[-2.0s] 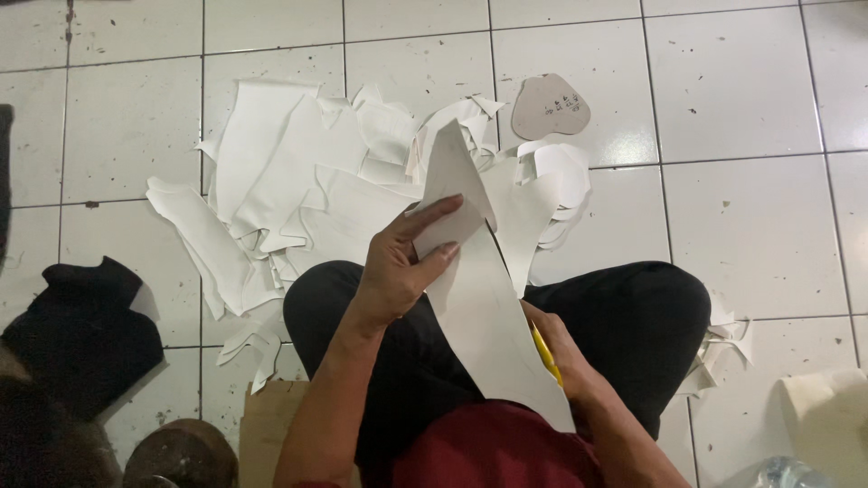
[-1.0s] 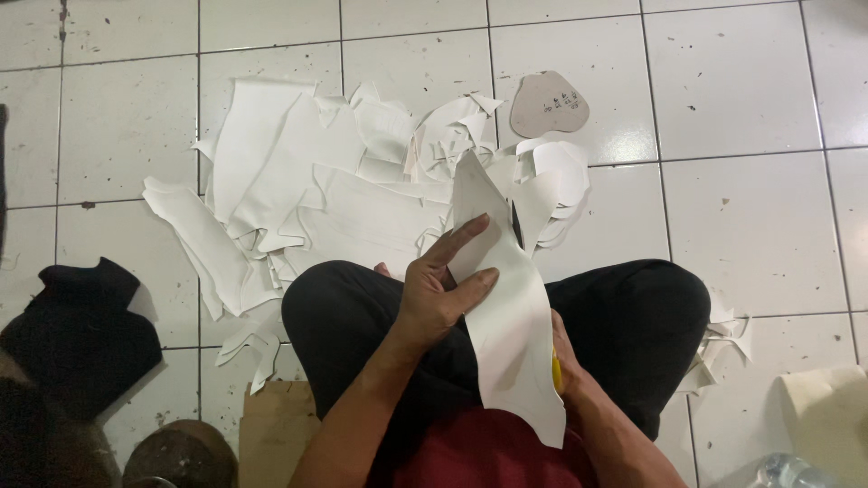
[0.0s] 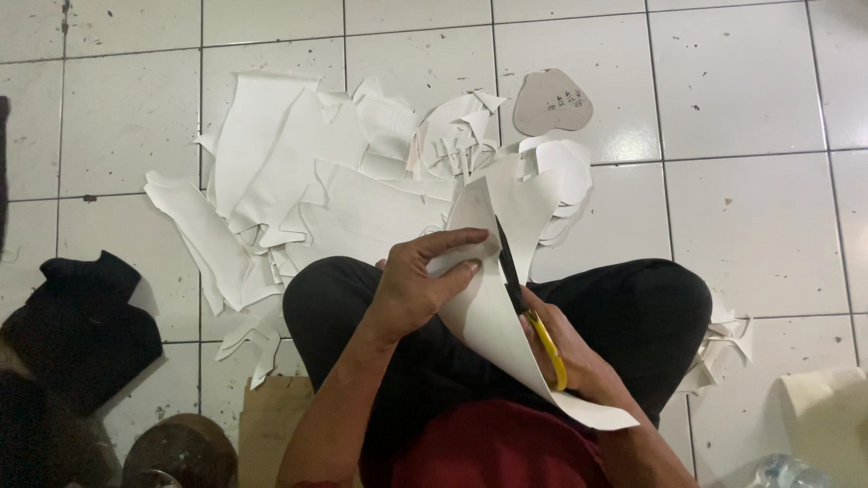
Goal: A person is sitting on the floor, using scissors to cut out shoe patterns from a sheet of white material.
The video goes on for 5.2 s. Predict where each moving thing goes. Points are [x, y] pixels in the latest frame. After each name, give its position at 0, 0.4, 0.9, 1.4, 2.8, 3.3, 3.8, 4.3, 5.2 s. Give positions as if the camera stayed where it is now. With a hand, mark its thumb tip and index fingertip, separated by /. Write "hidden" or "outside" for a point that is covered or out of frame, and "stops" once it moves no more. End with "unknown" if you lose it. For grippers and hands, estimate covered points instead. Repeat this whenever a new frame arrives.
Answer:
yellow-handled scissors: [521, 301] [521, 299] [525, 299] [526, 297] [533, 288] [535, 289] [520, 303] [519, 300] [517, 307]
long curved white pattern piece: [491, 309] [492, 309] [493, 309] [489, 306] [470, 270] [442, 228] [457, 199] [461, 201] [462, 214]
left hand: [478, 272]/[487, 242] [483, 272]/[488, 241] [484, 270]/[489, 240] [482, 274]/[489, 237] [475, 258]/[479, 230] [439, 240]/[401, 201] [493, 250]/[463, 222] [500, 257]/[470, 232] [478, 257]/[465, 207]
right hand: [524, 318]/[499, 320] [522, 313]/[503, 323] [515, 314]/[502, 329] [518, 314]/[499, 324] [527, 304]/[524, 326] [525, 304]/[516, 323] [508, 330]/[488, 332] [514, 319]/[496, 338] [508, 327]/[501, 342]

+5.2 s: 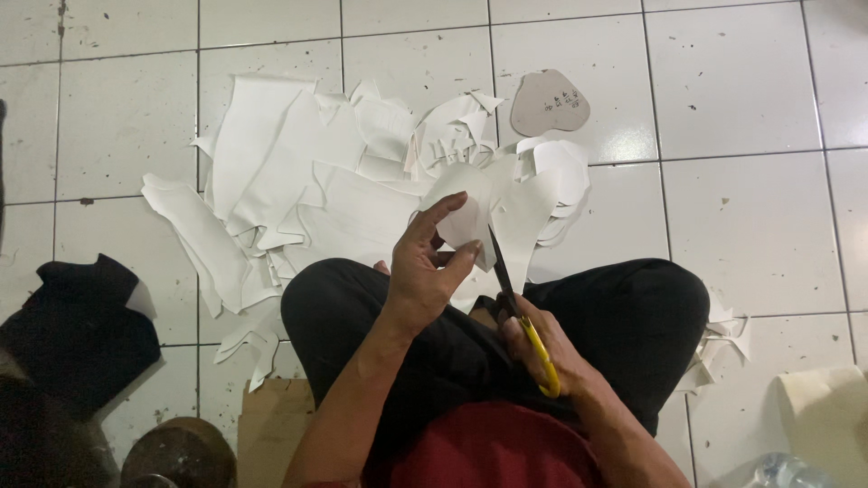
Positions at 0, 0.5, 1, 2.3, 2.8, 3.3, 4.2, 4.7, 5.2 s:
yellow-handled scissors: [514, 306] [515, 304] [529, 305] [559, 276] [558, 274] [559, 278] [569, 310] [639, 335] [649, 341]
long curved white pattern piece: [458, 214] [460, 201] [481, 221] [168, 204] [202, 246] stops
wide white sheet with traced outlines: [515, 224] [515, 224] [515, 224] [515, 224] [515, 224] [504, 238] [515, 400] [564, 373] [561, 373]
left hand: [475, 256]/[461, 206] [468, 245]/[461, 206] [488, 262]/[477, 222] [201, 285]/[153, 257] [416, 235]/[402, 211] [458, 266]/[443, 247] [481, 287]/[483, 269] [521, 362]/[524, 333] [529, 288]/[519, 276]
right hand: [505, 327]/[498, 342] [505, 329]/[501, 353] [508, 315]/[500, 344] [557, 275]/[541, 304] [548, 279]/[538, 300] [535, 287]/[538, 303] [554, 322]/[541, 329] [583, 328]/[593, 319] [590, 340]/[603, 332]

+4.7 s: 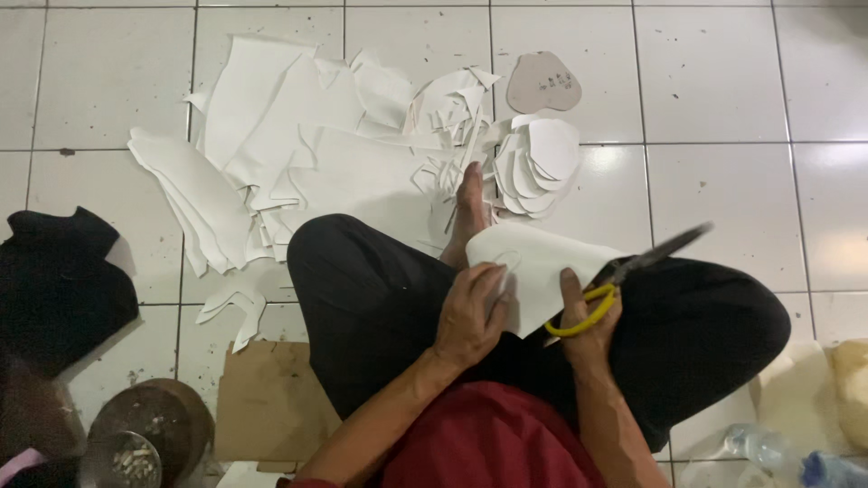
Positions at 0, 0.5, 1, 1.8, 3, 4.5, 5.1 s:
yellow-handled scissors: [613, 282] [622, 286] [619, 280] [615, 213] [513, 267] [506, 279] [518, 264]
wide white sheet with traced outlines: [536, 271] [540, 293] [530, 302] [506, 269] [495, 173] [470, 150] [484, 142]
left hand: [503, 303]/[505, 273] [512, 245]/[504, 241] [510, 257]/[484, 257] [428, 232]/[407, 242] [481, 213]/[475, 181] [471, 214]/[468, 163] [475, 205]/[474, 166]
right hand: [562, 276]/[571, 271] [568, 287]/[581, 284] [549, 294]/[565, 277] [545, 241]/[561, 220] [503, 280]/[491, 290] [498, 295]/[505, 314] [505, 272]/[495, 286]

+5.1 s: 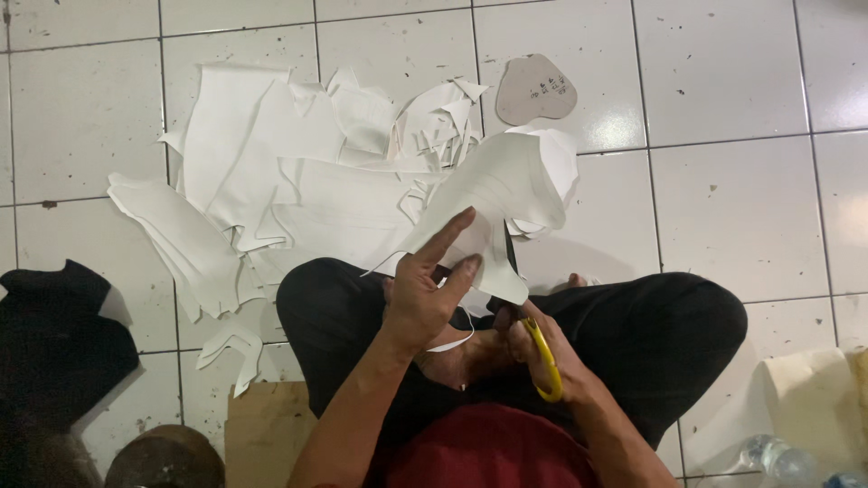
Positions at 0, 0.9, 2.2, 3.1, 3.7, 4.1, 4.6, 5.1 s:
wide white sheet with traced outlines: [486, 206] [481, 215] [465, 223] [465, 224] [461, 211] [453, 216] [466, 241] [454, 245]
left hand: [477, 270]/[474, 221] [468, 272]/[455, 219] [460, 286]/[456, 226] [457, 281]/[453, 226] [455, 274]/[456, 221] [456, 276]/[457, 223] [473, 297]/[487, 246] [449, 276]/[470, 242]
right hand: [513, 330]/[501, 335] [507, 325]/[493, 317] [503, 332]/[495, 337] [501, 325]/[491, 325] [500, 330]/[492, 319] [507, 327]/[513, 345] [510, 319]/[507, 330] [518, 340]/[510, 341]

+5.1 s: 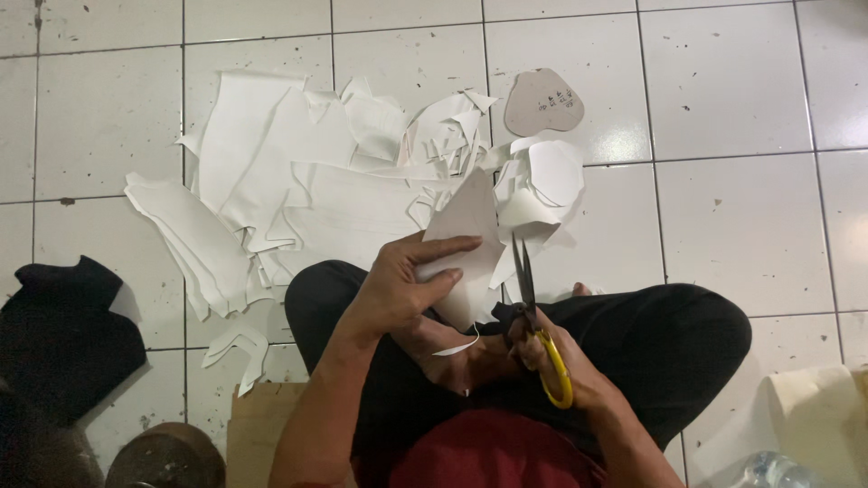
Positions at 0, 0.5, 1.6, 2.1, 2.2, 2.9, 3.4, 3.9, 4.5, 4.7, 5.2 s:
yellow-handled scissors: [533, 319] [531, 325] [541, 329] [538, 345] [539, 348] [534, 317] [550, 301] [523, 308] [516, 307] [517, 304] [513, 311]
wide white sheet with traced outlines: [464, 251] [471, 270] [505, 285] [514, 298] [516, 302] [474, 300] [470, 261] [443, 221] [457, 234] stops
left hand: [458, 281]/[480, 249] [463, 297]/[493, 261] [499, 283]/[503, 247] [509, 285]/[510, 250] [512, 288]/[516, 253] [479, 292]/[500, 262] [460, 246]/[443, 197] [470, 256]/[446, 214] [494, 280]/[479, 237] [496, 279]/[483, 237] [475, 271]/[466, 226]
right hand: [524, 346]/[516, 348] [521, 344]/[528, 358] [510, 335]/[503, 335] [505, 356]/[517, 356] [511, 348]/[506, 352] [526, 337]/[526, 349] [538, 321]/[538, 339] [519, 322]/[514, 343] [508, 331]/[498, 326] [512, 319]/[496, 322] [506, 331]/[497, 335]

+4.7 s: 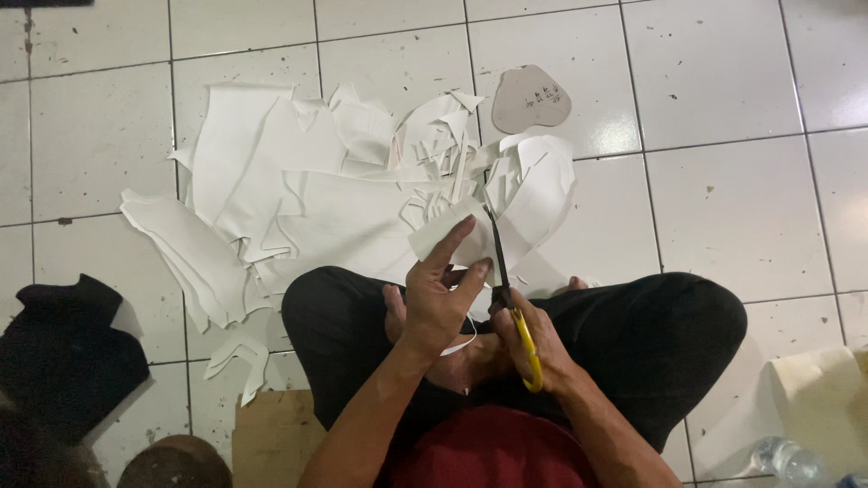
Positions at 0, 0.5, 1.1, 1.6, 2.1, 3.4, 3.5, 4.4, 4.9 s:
yellow-handled scissors: [510, 301] [506, 308] [505, 309] [506, 309] [517, 311] [506, 308] [510, 309] [526, 321] [520, 321]
wide white sheet with traced outlines: [453, 237] [449, 240] [446, 236] [447, 236] [465, 239] [455, 242] [459, 242] [458, 247] [460, 258]
left hand: [486, 277]/[471, 236] [465, 270]/[453, 226] [468, 271]/[461, 219] [471, 272]/[462, 220] [490, 278]/[483, 237] [460, 262]/[456, 226] [450, 254]/[452, 232] [458, 276]/[458, 219] [454, 263]/[446, 207]
right hand: [505, 316]/[490, 320] [500, 328]/[491, 333] [501, 323]/[491, 336] [508, 328]/[492, 336] [502, 319]/[491, 353] [501, 324]/[497, 335] [508, 330]/[505, 342] [506, 335]/[503, 335] [504, 357]/[495, 298]

